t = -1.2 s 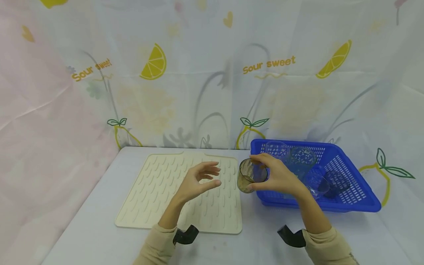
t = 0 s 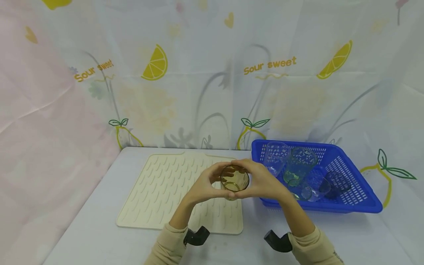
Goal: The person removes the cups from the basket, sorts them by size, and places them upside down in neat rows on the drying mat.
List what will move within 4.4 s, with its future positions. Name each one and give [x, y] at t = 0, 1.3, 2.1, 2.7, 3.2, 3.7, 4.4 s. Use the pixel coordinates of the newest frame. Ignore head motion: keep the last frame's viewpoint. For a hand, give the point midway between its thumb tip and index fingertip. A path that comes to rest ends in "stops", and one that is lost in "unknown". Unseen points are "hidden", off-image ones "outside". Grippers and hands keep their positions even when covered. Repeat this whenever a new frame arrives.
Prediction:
left hand: [231, 179] [230, 173] [223, 172] [222, 179] [226, 186] [230, 192] [226, 189]
right hand: [228, 180] [221, 188] [231, 188] [240, 180] [238, 172] [230, 171] [226, 173]

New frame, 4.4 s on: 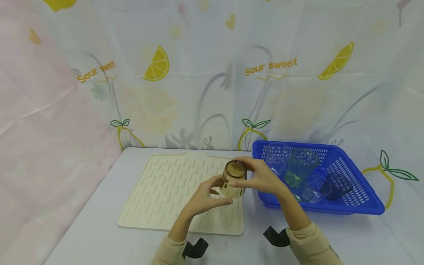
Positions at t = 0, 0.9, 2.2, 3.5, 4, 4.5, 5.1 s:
small amber glass: [233, 180] [222, 163] [209, 159] [189, 156] [179, 160] [177, 162] [177, 163]
left hand: [227, 190] [175, 208] [128, 225] [126, 222] stops
right hand: [227, 174] [218, 156] [204, 152] [183, 152] [173, 155] [171, 157] [173, 160]

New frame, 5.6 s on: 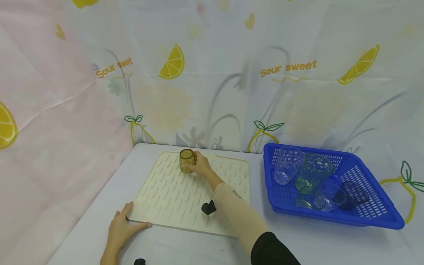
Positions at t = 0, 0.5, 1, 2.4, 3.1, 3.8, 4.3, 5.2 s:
right hand: [184, 159] [190, 161] [194, 166] [212, 181] [237, 184] [270, 184] [288, 185] [307, 185]

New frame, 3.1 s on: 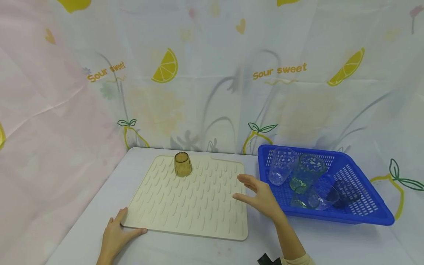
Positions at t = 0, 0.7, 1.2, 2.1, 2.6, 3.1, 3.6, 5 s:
right hand: [232, 186] [265, 185] [283, 185] [301, 184] [300, 191] [294, 193] [293, 194] [299, 185]

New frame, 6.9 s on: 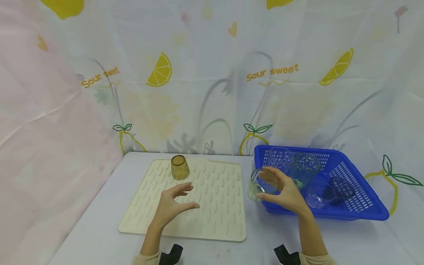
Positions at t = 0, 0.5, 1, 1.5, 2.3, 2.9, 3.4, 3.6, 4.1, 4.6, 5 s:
short pale green glass: [262, 185] [250, 186] [242, 188] [234, 188] [231, 189] [228, 187] [231, 189] stops
left hand: [191, 195] [205, 191] [217, 191] [229, 193] [228, 190] [226, 188] [228, 189] [228, 189] [229, 191] [221, 187] [218, 191]
right hand: [257, 182] [246, 184] [236, 186] [228, 188] [233, 186] [225, 199] [223, 199] [223, 199] [222, 204] [228, 200] [233, 195]

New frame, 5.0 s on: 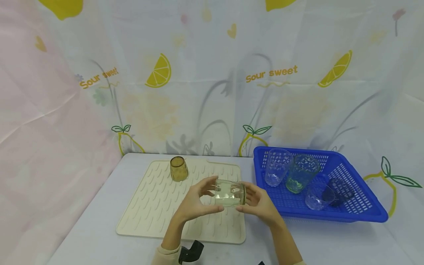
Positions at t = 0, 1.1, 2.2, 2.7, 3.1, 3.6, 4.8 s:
short pale green glass: [229, 194] [232, 199] [227, 191] [224, 193] [223, 192] [217, 189] [209, 180]
left hand: [217, 192] [232, 207] [198, 215] [167, 224] [137, 226] [125, 231] [121, 231]
right hand: [232, 196] [227, 196] [222, 189] [219, 190] [218, 189] [212, 185] [203, 172]

